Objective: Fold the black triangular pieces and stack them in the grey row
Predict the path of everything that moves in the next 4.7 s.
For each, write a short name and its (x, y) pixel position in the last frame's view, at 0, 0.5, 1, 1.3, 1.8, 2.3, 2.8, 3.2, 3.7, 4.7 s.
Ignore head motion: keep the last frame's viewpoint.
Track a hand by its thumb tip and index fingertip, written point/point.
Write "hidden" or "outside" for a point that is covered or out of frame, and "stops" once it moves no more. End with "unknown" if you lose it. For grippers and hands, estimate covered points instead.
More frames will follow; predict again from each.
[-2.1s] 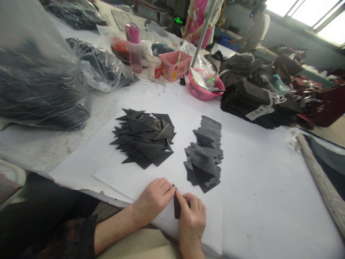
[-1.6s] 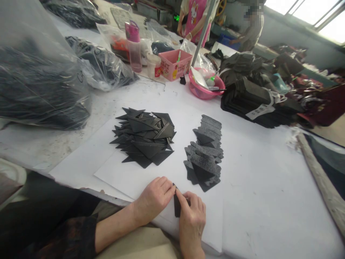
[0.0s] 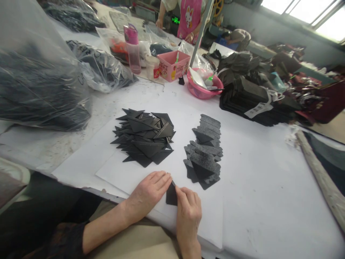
left hand: (165, 186)/(173, 180) (166, 188)/(174, 182) (167, 190)/(175, 183) (168, 191)/(175, 183) (167, 191)/(176, 185) (170, 194)/(178, 187) (170, 195)/(178, 188) (174, 198)/(181, 192) (174, 200)/(182, 194) (178, 205)/(186, 198)
right hand: (179, 193)/(176, 188) (181, 197)/(177, 188) (181, 196)/(177, 187) (184, 201)/(179, 195) (186, 202)/(180, 193) (186, 204)/(181, 195) (189, 209)/(183, 198) (190, 209)/(184, 199) (193, 213)/(187, 204) (195, 214)/(190, 209)

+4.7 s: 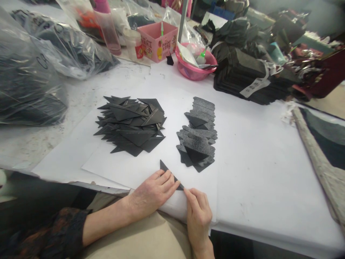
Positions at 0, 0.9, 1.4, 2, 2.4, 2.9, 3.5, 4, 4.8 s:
black triangular piece: (172, 178) (171, 177) (171, 178) (167, 183) (162, 193) (167, 200) (168, 201) (170, 200) (170, 195)
left hand: (172, 188)/(180, 181) (173, 190)/(183, 184) (173, 191)/(183, 185) (175, 196)/(179, 189) (167, 200)/(171, 200) (171, 203)/(176, 207) (171, 202)/(175, 207) (174, 204)/(181, 206) (181, 198)/(182, 205)
right hand: (190, 195)/(184, 191) (190, 196)/(185, 191) (190, 197)/(184, 190) (188, 197)/(184, 195) (185, 202)/(181, 201) (184, 205)/(183, 201) (184, 203)/(183, 203) (183, 202)/(181, 202) (185, 199)/(182, 200)

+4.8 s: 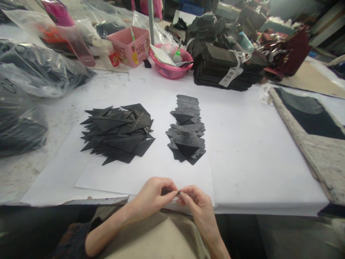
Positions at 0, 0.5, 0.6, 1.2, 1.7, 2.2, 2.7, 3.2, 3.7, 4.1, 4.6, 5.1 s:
black triangular piece: (168, 191) (168, 191) (168, 191) (159, 191) (158, 192) (161, 191) (163, 189) (159, 180) (158, 177) (156, 175) stops
left hand: (178, 192)/(180, 197) (178, 193)/(180, 199) (177, 194)/(179, 197) (174, 176)/(171, 179) (174, 174)/(170, 177) (171, 168)/(167, 175) (170, 173)/(166, 178) (164, 164)/(160, 171) (161, 161)/(159, 165) (159, 158)/(158, 161) (158, 159)/(156, 162) (158, 161)/(155, 164)
right hand: (181, 191)/(180, 193) (182, 190)/(181, 195) (182, 190)/(181, 196) (169, 183)/(167, 186) (165, 180)/(164, 185) (166, 179)/(166, 185) (169, 176)/(167, 182) (164, 181)/(164, 190) (165, 183)/(164, 195) (165, 186)/(160, 196) (162, 189)/(158, 204) (168, 188)/(169, 200)

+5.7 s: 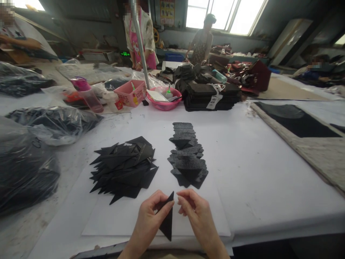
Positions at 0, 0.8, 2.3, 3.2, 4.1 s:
black triangular piece: (167, 218) (169, 222) (169, 227) (170, 217) (178, 200)
left hand: (173, 201)/(169, 210) (177, 204)/(176, 210) (180, 205)/(176, 212) (181, 210)/(173, 217) (176, 216)/(166, 226)
right hand: (179, 196)/(177, 196) (177, 200)/(179, 206) (178, 200)/(182, 207) (181, 195)/(183, 204) (197, 188)/(197, 199)

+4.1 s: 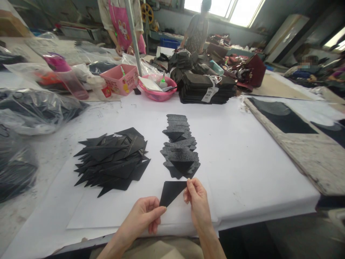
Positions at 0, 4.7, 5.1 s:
black triangular piece: (170, 191) hidden (173, 205)

